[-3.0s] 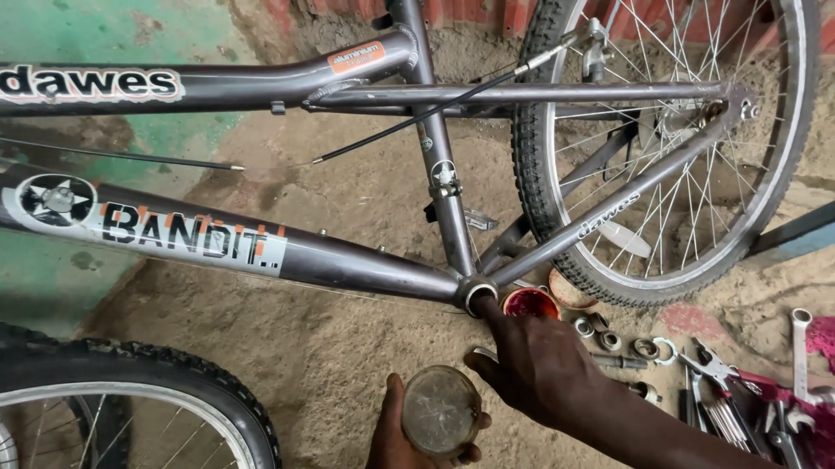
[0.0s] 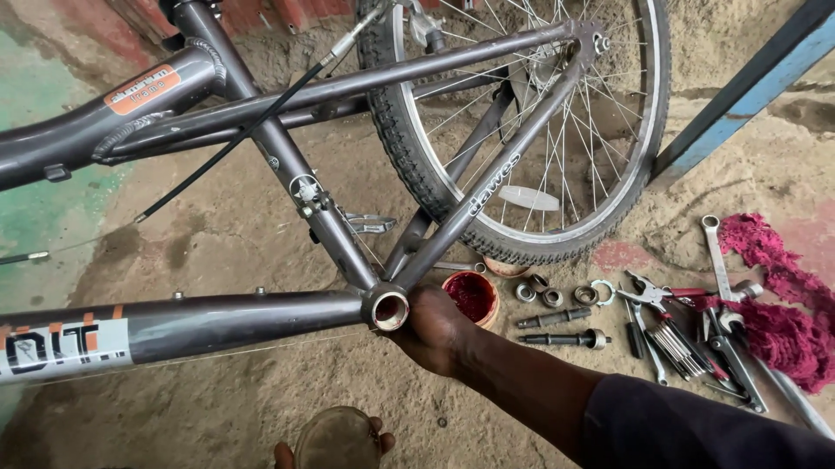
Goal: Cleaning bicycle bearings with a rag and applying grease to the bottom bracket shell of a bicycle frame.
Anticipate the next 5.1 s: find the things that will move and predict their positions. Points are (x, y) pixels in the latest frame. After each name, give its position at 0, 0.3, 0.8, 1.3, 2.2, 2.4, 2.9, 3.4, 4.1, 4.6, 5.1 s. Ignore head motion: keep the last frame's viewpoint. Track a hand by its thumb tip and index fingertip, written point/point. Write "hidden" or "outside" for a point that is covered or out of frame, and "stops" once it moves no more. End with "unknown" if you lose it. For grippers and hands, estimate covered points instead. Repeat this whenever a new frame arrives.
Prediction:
round grey lid: (338, 443) (340, 440) (342, 443) (341, 444) (352, 435) (356, 434) (359, 450) (335, 456) (347, 454) (369, 403) (361, 406)
tub of red grease: (471, 298) (471, 298) (471, 298) (471, 298) (471, 298) (471, 298) (471, 298) (471, 298) (471, 298) (471, 298) (389, 332)
left hand: (276, 442)/(353, 413) (283, 438)/(352, 407) (284, 440)/(352, 408) (284, 440)/(354, 410) (291, 428)/(372, 407) (300, 423)/(381, 405) (304, 434)/(377, 413) (274, 446)/(342, 415) (287, 444)/(355, 413) (309, 389)/(378, 367) (301, 398)/(365, 369)
right hand: (386, 290)/(375, 289) (389, 285)/(376, 290) (396, 290)/(383, 290) (405, 279)/(386, 281) (447, 300)/(414, 295) (459, 314)/(423, 304) (478, 342)/(462, 308) (472, 333)/(463, 324) (487, 331)/(471, 323) (466, 346)/(435, 271) (375, 321)/(387, 348)

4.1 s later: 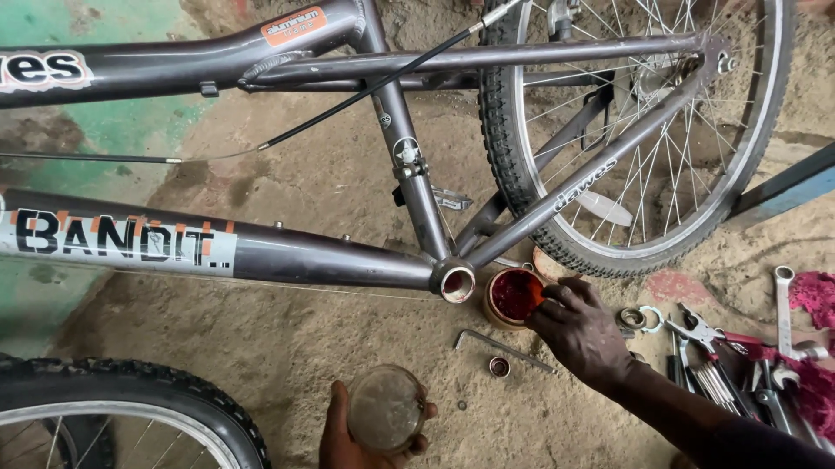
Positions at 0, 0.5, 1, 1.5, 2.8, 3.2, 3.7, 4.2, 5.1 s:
round grey lid: (386, 408) (424, 364) (415, 365) (377, 384) (367, 393) (382, 394) (382, 400) (388, 400) (391, 406)
tub of red grease: (514, 297) (514, 297) (438, 305) (385, 332) stops
left hand: (334, 384)/(398, 373) (371, 337)/(435, 332) (361, 344)/(423, 332) (320, 367)/(389, 349) (318, 369)/(382, 356) (329, 371)/(391, 355) (331, 377)/(394, 360) (335, 377)/(399, 361) (339, 379)/(408, 367)
right hand: (539, 327)/(527, 314) (510, 337)/(497, 257) (436, 290)/(437, 320) (445, 355)/(434, 317) (468, 358)/(464, 284) (471, 336)/(464, 295) (465, 335)/(464, 303) (466, 329)/(466, 296) (458, 336)/(460, 296)

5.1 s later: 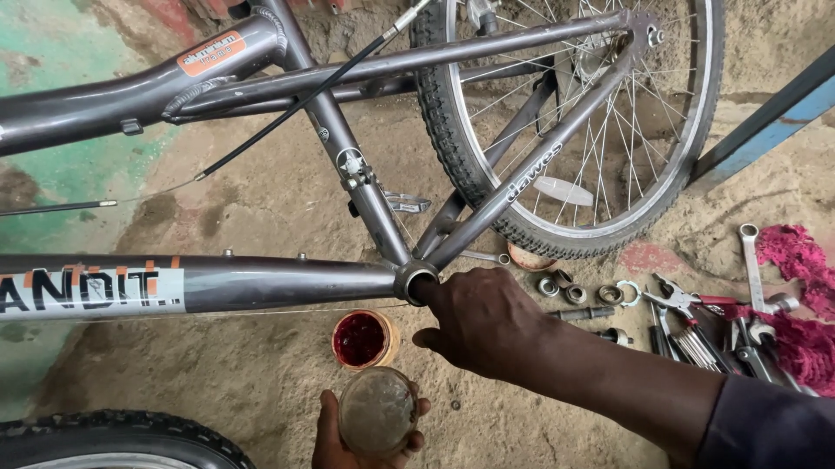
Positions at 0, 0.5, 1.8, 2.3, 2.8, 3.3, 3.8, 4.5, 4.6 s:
left hand: (321, 392)/(390, 371) (323, 391)/(398, 379) (325, 399)/(392, 382) (326, 398)/(404, 393) (327, 400)/(399, 388) (327, 398)/(395, 383) (330, 398)/(397, 383) (331, 400)/(400, 389) (331, 400)/(402, 390)
right hand: (428, 334)/(426, 294) (420, 333)/(423, 295) (451, 387)/(434, 288) (424, 344)/(426, 297) (410, 358)/(422, 307) (412, 364)/(422, 303) (416, 351)/(426, 301) (416, 344)/(425, 304) (415, 342)/(424, 304)

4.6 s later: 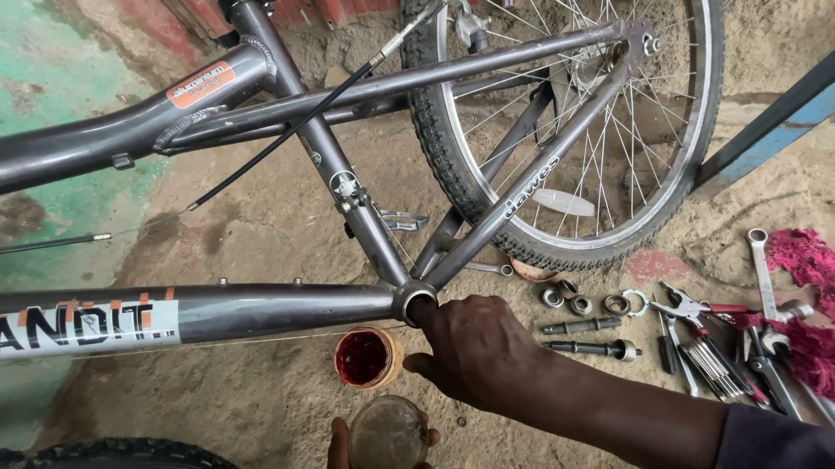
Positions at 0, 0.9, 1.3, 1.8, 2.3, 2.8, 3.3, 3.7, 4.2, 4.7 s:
round grey lid: (388, 435) (391, 436) (391, 436) (393, 439) (394, 439) (396, 440) (396, 439) (377, 421) stops
left hand: (335, 417)/(406, 406) (337, 418)/(402, 403) (339, 419)/(401, 403) (338, 423)/(400, 406) (340, 421)/(403, 405) (340, 422)/(405, 405) (340, 422)/(406, 407) (320, 402)/(382, 377) (324, 403)/(387, 380) (324, 408)/(384, 379)
right hand: (416, 360)/(424, 321) (418, 366)/(426, 324) (417, 367)/(425, 322) (419, 367)/(419, 317) (411, 374)/(423, 325) (409, 372)/(424, 329) (409, 374)/(421, 325) (411, 369)/(419, 325) (411, 363)/(417, 329) (403, 359)/(417, 339)

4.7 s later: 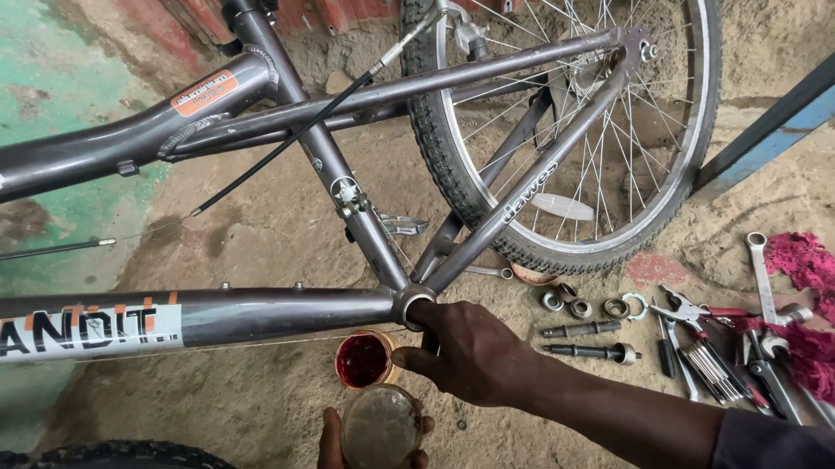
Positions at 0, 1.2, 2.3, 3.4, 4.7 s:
left hand: (325, 410)/(384, 381) (337, 415)/(402, 397) stops
right hand: (402, 361)/(416, 341) (410, 359)/(419, 326) (415, 361)/(419, 324) (424, 360)/(424, 325) (429, 355)/(426, 327)

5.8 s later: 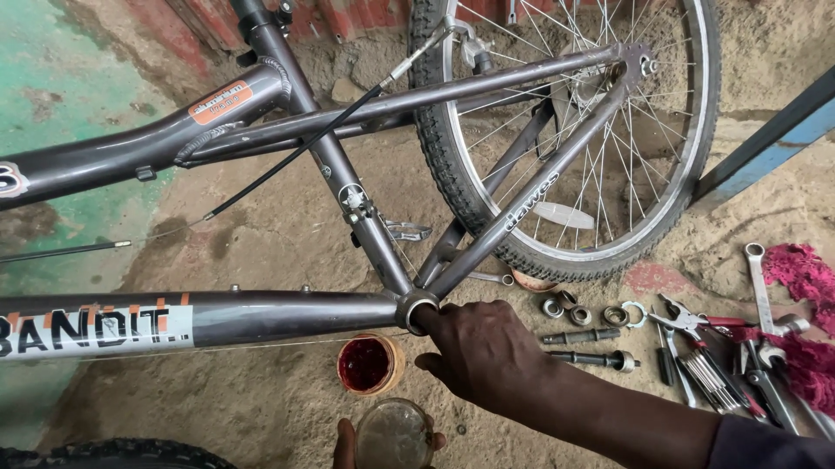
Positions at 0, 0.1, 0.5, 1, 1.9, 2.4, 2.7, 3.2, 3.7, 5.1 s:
left hand: (340, 422)/(403, 404) (342, 420)/(405, 405) (343, 420)/(402, 401) (343, 422)/(408, 407) (347, 420)/(417, 411) (352, 418)/(429, 418) (352, 419)/(426, 416) (351, 420)/(417, 410) (338, 426)/(401, 411) (360, 420)/(425, 388)
right hand: (430, 357)/(425, 324) (432, 357)/(428, 326) (430, 357)/(428, 326) (432, 359)/(426, 324) (432, 358)/(433, 323) (431, 357)/(435, 325) (430, 358)/(430, 322) (434, 358)/(430, 322) (464, 437)/(447, 378) (458, 439)/(447, 417)

